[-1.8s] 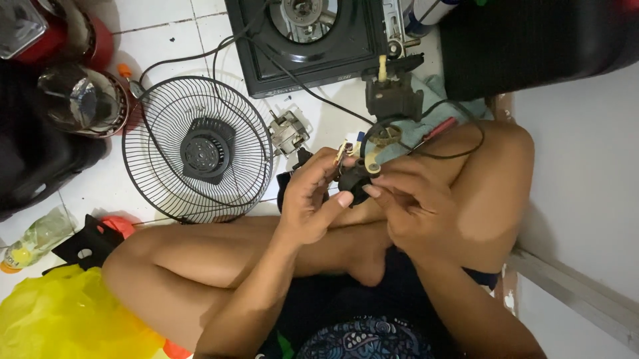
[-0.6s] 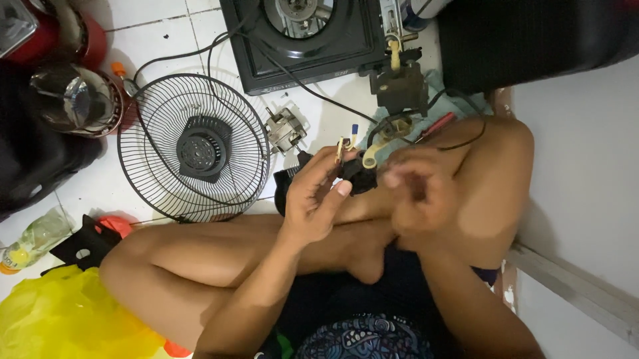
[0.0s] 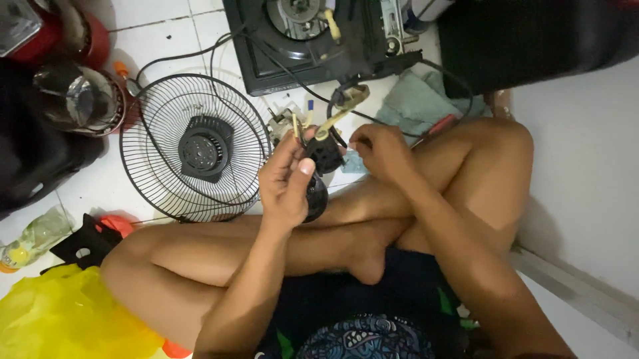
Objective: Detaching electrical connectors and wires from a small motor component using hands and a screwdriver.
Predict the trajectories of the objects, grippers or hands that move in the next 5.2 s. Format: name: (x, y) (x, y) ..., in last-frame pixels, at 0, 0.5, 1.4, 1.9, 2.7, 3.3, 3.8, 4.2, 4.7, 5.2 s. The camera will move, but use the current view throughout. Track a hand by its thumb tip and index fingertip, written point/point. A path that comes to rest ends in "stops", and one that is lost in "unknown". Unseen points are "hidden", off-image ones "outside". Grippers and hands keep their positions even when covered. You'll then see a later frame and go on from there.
black fan gearbox assembly with wires: (339, 102) (362, 114) (368, 118) (360, 116) (379, 123) (368, 120) (359, 120) (377, 132) (410, 151) (423, 154)
left hand: (309, 165)/(311, 136) (330, 174)/(335, 146) (340, 176)/(343, 147) (340, 172)/(342, 142) (347, 173)/(351, 147) (340, 167)/(346, 145) (336, 170)/(345, 148) (344, 177)/(348, 154) (366, 191)/(375, 175) (376, 207)/(397, 193)
right hand: (358, 146)/(353, 140) (357, 163)/(362, 154) (371, 156)/(375, 155) (358, 151)/(362, 150) (362, 171)/(374, 160) (379, 154)/(376, 151) (374, 179)/(375, 165) (395, 157)/(382, 162) (427, 148)/(387, 155) (437, 160)/(467, 102)

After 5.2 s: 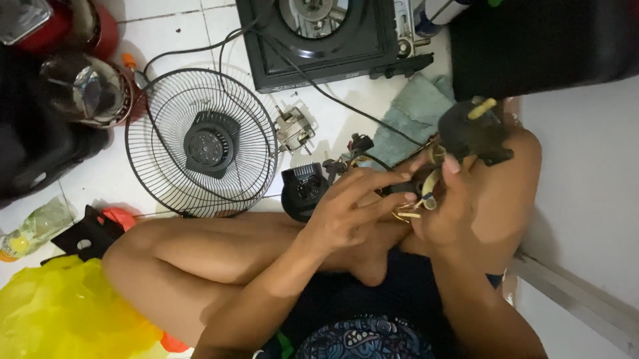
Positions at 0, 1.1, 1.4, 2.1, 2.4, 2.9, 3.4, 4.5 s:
black fan gearbox assembly with wires: (437, 160) (459, 160) (468, 164) (470, 165) (443, 161) (430, 162) (423, 146) (421, 139)
left hand: (386, 210)/(410, 197) (351, 187)/(377, 193) (345, 189)/(371, 197) (300, 176)/(303, 174) (284, 180)/(296, 179) (379, 224)/(341, 207) (385, 220)/(345, 202) (393, 227)/(353, 201)
right hand: (451, 166)/(484, 109) (473, 165)/(444, 167) (496, 169)/(454, 173) (481, 175)/(483, 126) (465, 164)/(423, 173) (449, 172)/(414, 183) (438, 151)/(412, 164) (439, 145)/(401, 149)

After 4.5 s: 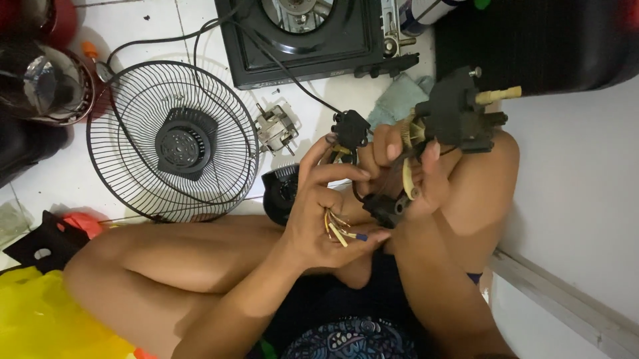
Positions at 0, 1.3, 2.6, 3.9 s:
black fan gearbox assembly with wires: (415, 142) (405, 143) (392, 140) (361, 128)
left hand: (385, 233)/(344, 207) (364, 217)/(328, 204) (359, 187)/(324, 204) (328, 173)/(295, 187)
right hand: (434, 148)/(395, 152) (420, 153)/(367, 131) (392, 149)/(363, 122) (369, 210)/(366, 196)

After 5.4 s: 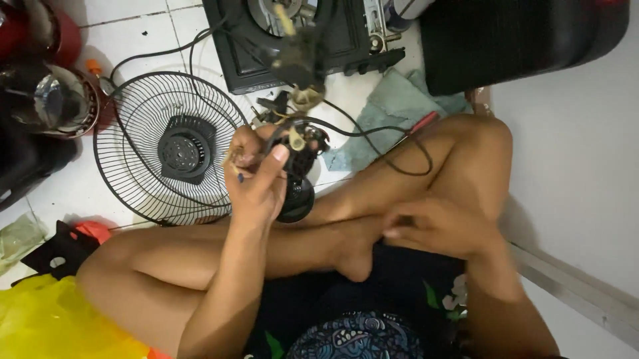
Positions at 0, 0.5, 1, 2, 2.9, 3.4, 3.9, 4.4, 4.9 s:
black fan gearbox assembly with wires: (304, 103) (335, 119) (340, 122) (344, 129) (348, 128) (347, 129) (354, 130) (362, 132) (366, 135)
left hand: (286, 149)/(252, 163) (316, 153)/(282, 169) (314, 167)/(282, 171) (323, 158)/(285, 172) (336, 153)/(297, 172) (331, 151)/(294, 169) (344, 167)/(309, 191) (354, 175)/(326, 195) (357, 181)/(328, 203)
right hand: (392, 233)/(384, 230) (350, 187)/(351, 174) (345, 176)/(342, 171) (351, 165)/(349, 168) (354, 166)/(358, 170) (351, 160)/(350, 163) (365, 166)/(366, 169) (374, 165)/(369, 170) (369, 175)/(371, 170)

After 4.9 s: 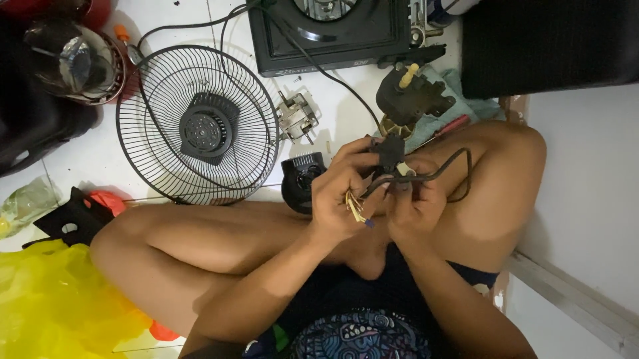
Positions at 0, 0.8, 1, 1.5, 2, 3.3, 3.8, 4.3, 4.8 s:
left hand: (386, 179)/(354, 200) (374, 158)/(330, 174) (364, 165)/(334, 170) (364, 164)/(333, 168) (378, 149)/(337, 170) stops

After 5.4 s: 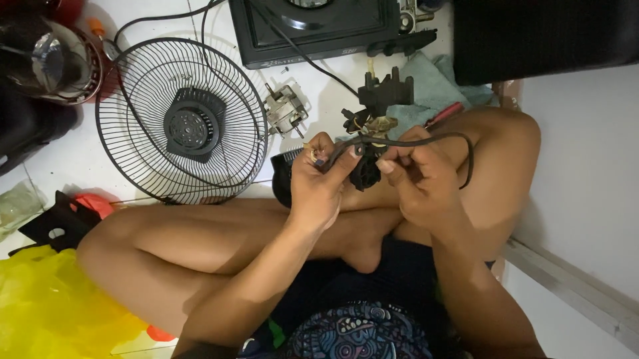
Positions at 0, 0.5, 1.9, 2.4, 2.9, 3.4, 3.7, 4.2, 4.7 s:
black fan gearbox assembly with wires: (378, 127) (379, 128) (391, 127) (396, 132) (397, 127) (398, 127) (394, 127) (383, 120) (385, 119)
left hand: (365, 146)/(329, 169) (366, 143)/(330, 167) (383, 163)/(353, 167) (375, 159)/(351, 165) (362, 159)/(336, 155) (351, 160)/(324, 155) (350, 150)/(317, 149) (338, 147)/(310, 145) (338, 148)/(311, 146)
right hand: (383, 157)/(382, 159) (378, 158)/(380, 157) (376, 162)/(385, 162) (377, 152)/(391, 158) (562, 101)/(564, 108) (452, 103)/(455, 111) (459, 102)/(462, 102) (445, 121)/(453, 112) (450, 118)/(456, 112)

